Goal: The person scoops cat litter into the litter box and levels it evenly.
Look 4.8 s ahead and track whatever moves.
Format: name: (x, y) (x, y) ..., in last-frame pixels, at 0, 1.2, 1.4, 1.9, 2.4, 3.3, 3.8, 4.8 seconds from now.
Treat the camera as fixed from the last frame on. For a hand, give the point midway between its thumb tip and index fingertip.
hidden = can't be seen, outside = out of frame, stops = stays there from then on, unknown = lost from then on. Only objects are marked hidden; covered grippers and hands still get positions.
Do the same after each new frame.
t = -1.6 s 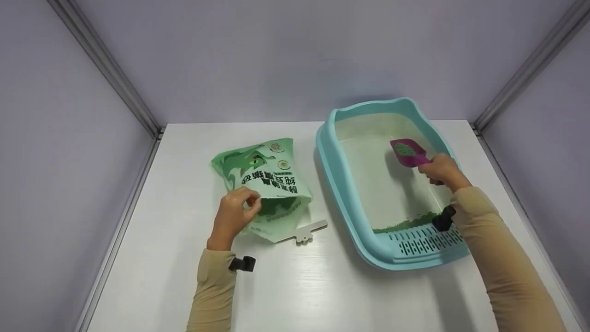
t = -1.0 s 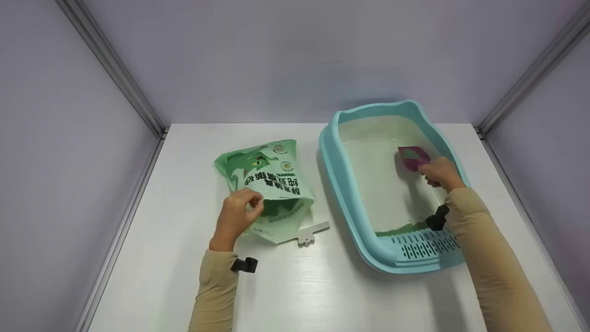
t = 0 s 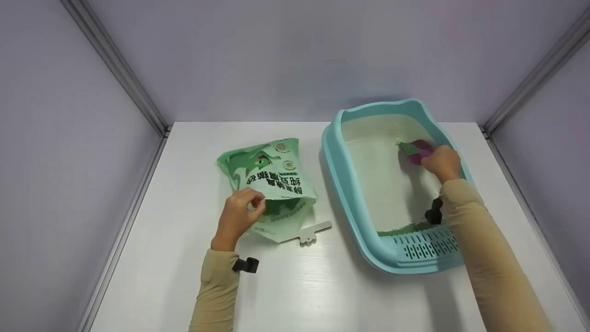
purple plastic scoop: (420, 152) (408, 140) (414, 139) (426, 139) (421, 144) (411, 156) (409, 160) (403, 168)
right hand: (427, 162) (419, 156) (423, 156) (435, 154) (436, 164) (425, 175) (426, 181) (425, 191)

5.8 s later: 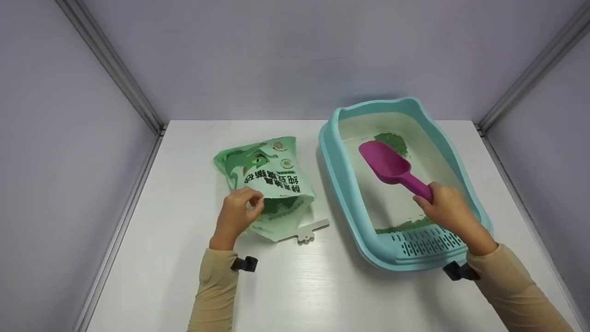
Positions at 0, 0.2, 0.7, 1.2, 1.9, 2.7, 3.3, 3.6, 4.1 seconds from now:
purple plastic scoop: (393, 168) (392, 168) (382, 172) (373, 178) (351, 195) (336, 212) (322, 221) (318, 223) (309, 227)
right hand: (419, 196) (419, 196) (410, 201) (403, 206) (384, 219) (374, 232) (360, 240) (356, 241) (341, 244)

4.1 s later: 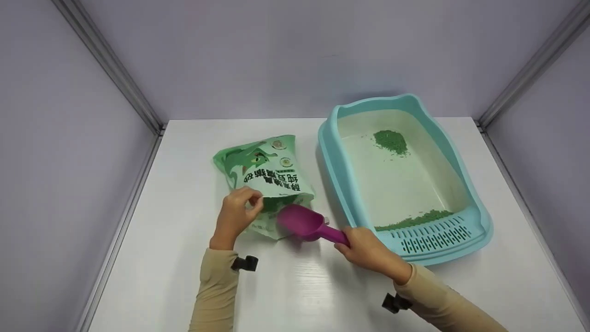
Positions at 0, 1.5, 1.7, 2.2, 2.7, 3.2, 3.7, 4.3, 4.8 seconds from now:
purple plastic scoop: (309, 226) (289, 222) (286, 220) (279, 211) (276, 210) (274, 210) (281, 216) (292, 222) (301, 228)
right hand: (340, 242) (310, 236) (306, 234) (295, 228) (290, 227) (291, 228) (297, 235) (315, 245) (330, 252)

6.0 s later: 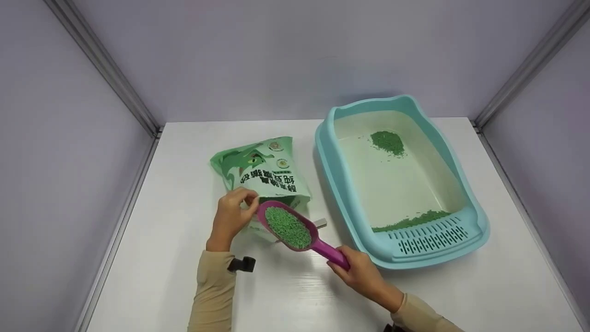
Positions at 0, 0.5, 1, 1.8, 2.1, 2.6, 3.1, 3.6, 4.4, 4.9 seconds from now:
purple plastic scoop: (298, 233) (300, 233) (307, 227) (321, 209) (330, 202) (342, 191) (354, 181) (362, 173) (375, 157) (384, 151)
right hand: (332, 257) (338, 256) (345, 250) (359, 237) (365, 230) (378, 222) (387, 212) (393, 205) (407, 186) (412, 178)

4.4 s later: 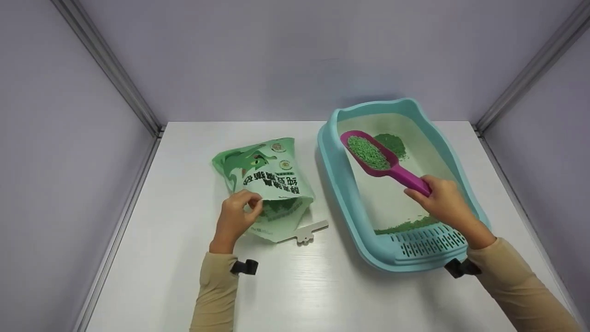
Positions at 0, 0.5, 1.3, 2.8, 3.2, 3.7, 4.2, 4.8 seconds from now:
purple plastic scoop: (379, 160) (387, 154) (390, 145) (390, 142) (391, 145) stops
right hand: (410, 189) (416, 181) (415, 170) (407, 159) (407, 161) (408, 161) (405, 162) (402, 164)

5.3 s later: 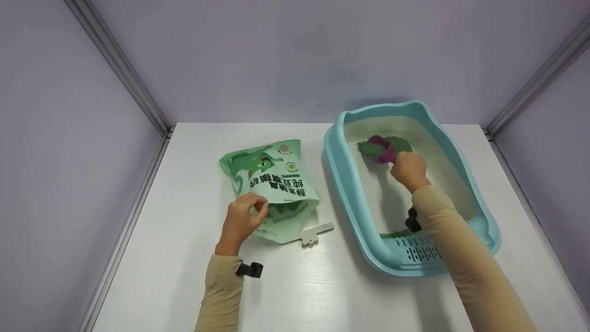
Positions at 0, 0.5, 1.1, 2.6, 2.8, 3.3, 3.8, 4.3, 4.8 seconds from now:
purple plastic scoop: (382, 150) (365, 152) (359, 158) (360, 155) (362, 155) (381, 151) (392, 147) (393, 149) (390, 154)
right hand: (398, 167) (383, 166) (375, 169) (380, 168) (381, 168) (402, 167) (408, 163) (412, 167) (413, 173)

